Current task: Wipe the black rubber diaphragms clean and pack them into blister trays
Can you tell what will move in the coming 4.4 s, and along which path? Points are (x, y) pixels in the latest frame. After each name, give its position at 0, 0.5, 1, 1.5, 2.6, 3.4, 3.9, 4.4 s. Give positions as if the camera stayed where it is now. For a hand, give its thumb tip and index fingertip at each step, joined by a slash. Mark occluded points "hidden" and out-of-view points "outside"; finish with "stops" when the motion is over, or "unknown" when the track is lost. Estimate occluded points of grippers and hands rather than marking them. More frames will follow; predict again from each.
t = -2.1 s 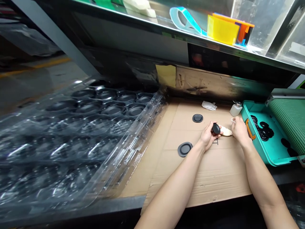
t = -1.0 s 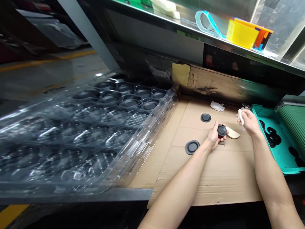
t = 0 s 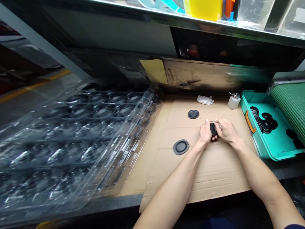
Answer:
black rubber diaphragm: (213, 130) (214, 130) (215, 131) (215, 130) (214, 128) (209, 124) (196, 116) (191, 114)
small white cloth: (217, 124) (217, 122) (218, 124) (218, 123) (221, 124) (231, 119) (241, 127) (241, 127)
left hand: (209, 117)/(218, 127) (210, 117)/(218, 127) (213, 117)/(219, 131) (212, 117)/(219, 132) (209, 117)/(217, 127) (205, 119)/(214, 119) (197, 111)/(194, 110) (195, 114)/(194, 110)
right hand: (215, 124)/(214, 125) (215, 123)/(214, 124) (218, 125)/(216, 125) (219, 126)/(218, 128) (221, 124)/(220, 124) (230, 117)/(229, 117) (224, 121)/(224, 119) (218, 126)/(218, 125)

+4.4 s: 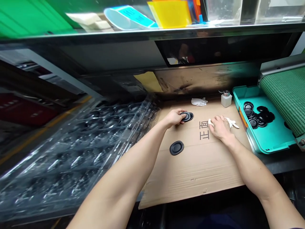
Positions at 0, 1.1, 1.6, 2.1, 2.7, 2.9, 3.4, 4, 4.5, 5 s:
black rubber diaphragm: (185, 116) (172, 128) (169, 124) (171, 128) (175, 143) (178, 145) (177, 146) (159, 152) (164, 151) (177, 146)
left hand: (189, 116)/(187, 112) (177, 122)/(176, 120) (176, 119)/(174, 116) (178, 123)/(175, 121) (164, 140)/(169, 139) (169, 140)/(172, 138) (180, 152)/(180, 141) (136, 151)/(166, 139) (154, 153)/(167, 139) (182, 152)/(181, 136)

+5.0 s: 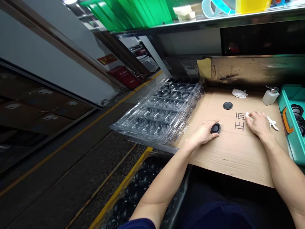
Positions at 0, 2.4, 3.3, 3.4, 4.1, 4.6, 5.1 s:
cream half-round sponge: (247, 115) (255, 109) (241, 115) (242, 112) (242, 114) (243, 116) (246, 113)
left hand: (218, 135)/(220, 121) (243, 113)/(244, 112) (240, 110)/(246, 107) (240, 109)/(245, 107) (240, 109)/(247, 106) (239, 109)/(245, 107) (240, 110)/(247, 109)
right hand: (248, 117)/(249, 117) (251, 113)/(254, 107) (240, 119)/(240, 113) (240, 119)/(240, 113) (242, 118)/(241, 112) (243, 117)/(245, 113) (245, 116)/(248, 109)

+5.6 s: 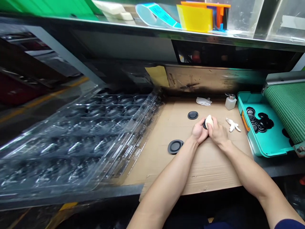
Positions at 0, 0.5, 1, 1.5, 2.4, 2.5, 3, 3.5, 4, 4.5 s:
black rubber diaphragm: (205, 124) (207, 124) (197, 119) (203, 122) (209, 128) (209, 129) (211, 129) (211, 129) (211, 130) (207, 125)
small white cloth: (233, 125) (233, 125) (233, 125) (219, 117) (213, 120) stops
cream half-round sponge: (209, 121) (208, 120) (212, 121) (212, 126) stops
left hand: (204, 117)/(211, 116) (206, 116)/(214, 114) (192, 114)/(198, 112) (197, 115)/(210, 118) (209, 118)/(214, 128) (209, 117)/(214, 128) (211, 117)/(215, 130) (211, 118)/(215, 130) (211, 118)/(215, 130) (205, 118)/(214, 124)
right hand: (211, 121)/(214, 115) (210, 121)/(213, 116) (217, 118)/(218, 120) (220, 118)/(219, 119) (213, 124)/(212, 127) (213, 125)/(214, 128) (213, 124)/(214, 128) (213, 124)/(214, 128) (214, 125)/(215, 128) (217, 120)/(216, 121)

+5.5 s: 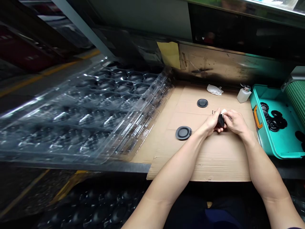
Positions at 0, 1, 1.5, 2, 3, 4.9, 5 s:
black rubber diaphragm: (221, 121) (221, 123) (221, 122) (224, 114) (209, 121) (199, 103) (199, 103)
black rubber diaphragm: hidden hidden hidden hidden hidden (290, 97) (250, 101)
small white cloth: (224, 112) (224, 113) (224, 112) (241, 113) (239, 115) hidden hidden
left hand: (220, 107)/(226, 122) (223, 110)/(225, 124) (224, 109)/(225, 123) (230, 119)/(223, 98) (215, 125)/(210, 113) (304, 93)/(291, 92) (257, 91)/(250, 94)
right hand: (224, 116)/(222, 118) (225, 117)/(224, 121) (225, 118)/(222, 120) (239, 111)/(237, 111) (237, 113)/(235, 113) stops

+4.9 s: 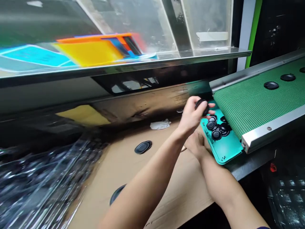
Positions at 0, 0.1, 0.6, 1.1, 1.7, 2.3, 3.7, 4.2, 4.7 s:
black rubber diaphragm: (202, 107) (174, 125) (153, 146) (164, 146) (161, 145) (163, 144) (165, 145) stops
cream half-round sponge: (183, 148) (183, 148) (173, 141) (165, 137) (166, 143) (166, 137) (169, 141) (172, 136) (170, 138)
left hand: (207, 100)/(203, 102) (171, 115)/(174, 118) (144, 143)/(153, 139) (156, 141)/(165, 133) (154, 141)/(163, 133) (155, 141)/(163, 132) (158, 141)/(164, 133) (156, 141)/(163, 135) (158, 141)/(166, 135)
right hand: (186, 136)/(188, 135) (186, 136)/(188, 134) (169, 147)/(170, 140) (159, 148)/(160, 140) (162, 147)/(163, 140) (161, 148)/(162, 140) (163, 146)/(168, 138) (166, 143)/(172, 135) (165, 145)/(170, 135)

